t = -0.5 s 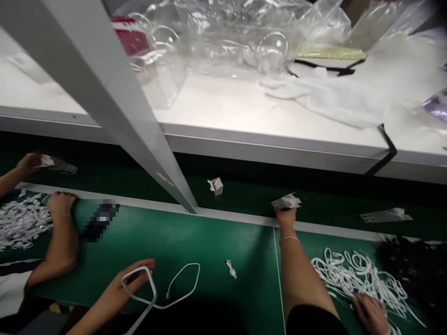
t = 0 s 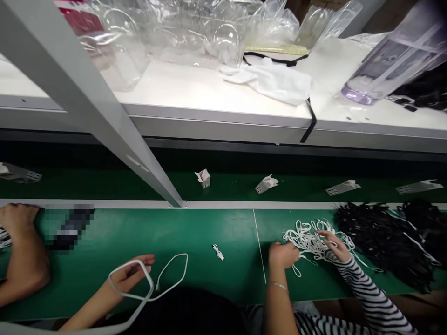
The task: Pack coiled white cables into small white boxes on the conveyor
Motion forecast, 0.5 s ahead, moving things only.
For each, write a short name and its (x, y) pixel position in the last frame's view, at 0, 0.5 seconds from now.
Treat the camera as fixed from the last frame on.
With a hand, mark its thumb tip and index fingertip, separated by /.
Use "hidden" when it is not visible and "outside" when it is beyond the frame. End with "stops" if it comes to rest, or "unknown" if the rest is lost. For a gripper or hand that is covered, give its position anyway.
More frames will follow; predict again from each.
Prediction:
left hand: (149, 268)/(153, 258) (137, 281)/(145, 265)

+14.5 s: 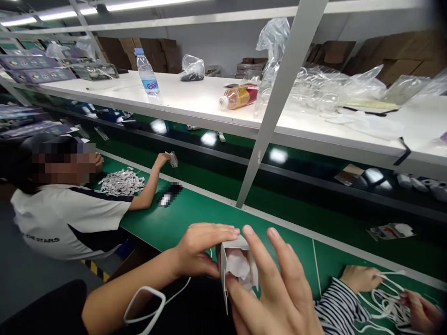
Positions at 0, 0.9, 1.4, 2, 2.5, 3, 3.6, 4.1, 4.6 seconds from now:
small white box: hidden hidden (216, 177) (231, 166) (239, 175) (261, 181) (263, 181) (264, 183) (276, 194)
left hand: (236, 277)/(241, 239) (239, 259)/(241, 222) (228, 224)/(235, 207) (240, 220)/(243, 201) (236, 218)/(241, 199) (253, 231)/(255, 213) (256, 226)/(261, 210) (249, 228)/(255, 209) (218, 211)/(216, 209)
right hand: (238, 285)/(222, 271) (224, 247)/(223, 242) (244, 239)/(242, 206) (234, 225)/(226, 217) (253, 228)/(247, 202) (259, 235)/(258, 207) (264, 214)/(254, 182) (275, 245)/(270, 209) (266, 212)/(276, 210)

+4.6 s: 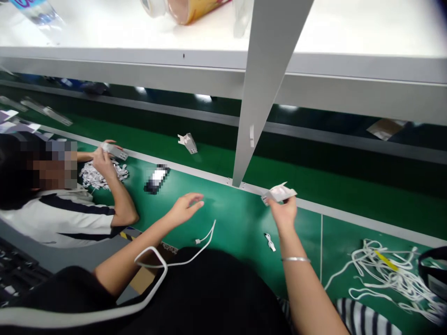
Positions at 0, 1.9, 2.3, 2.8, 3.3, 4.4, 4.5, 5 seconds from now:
small white box: (279, 195) (375, 191) stops
small white box: (189, 143) (189, 143) (189, 143) (189, 143) (189, 143) (210, 154) (212, 154) (112, 275)
folded white cable: hidden hidden (316, 234) (235, 227) (235, 240) (247, 212) (241, 213) (175, 253)
left hand: (205, 203)/(205, 196) (195, 225)/(194, 228) (194, 223)/(193, 225) (243, 229)/(243, 223) (235, 230)/(234, 231) unknown

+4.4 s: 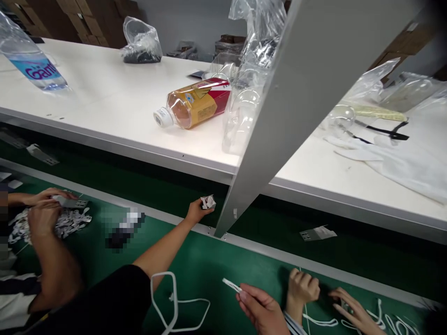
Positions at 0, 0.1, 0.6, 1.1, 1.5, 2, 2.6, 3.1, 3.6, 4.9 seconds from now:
small white box: (197, 214) (197, 213) outside hidden hidden hidden hidden hidden hidden hidden
folded white cable: (233, 286) (226, 290) outside outside outside hidden hidden hidden hidden hidden
right hand: (242, 294)/(240, 288) (236, 295)/(235, 289) outside outside outside outside outside outside outside unknown

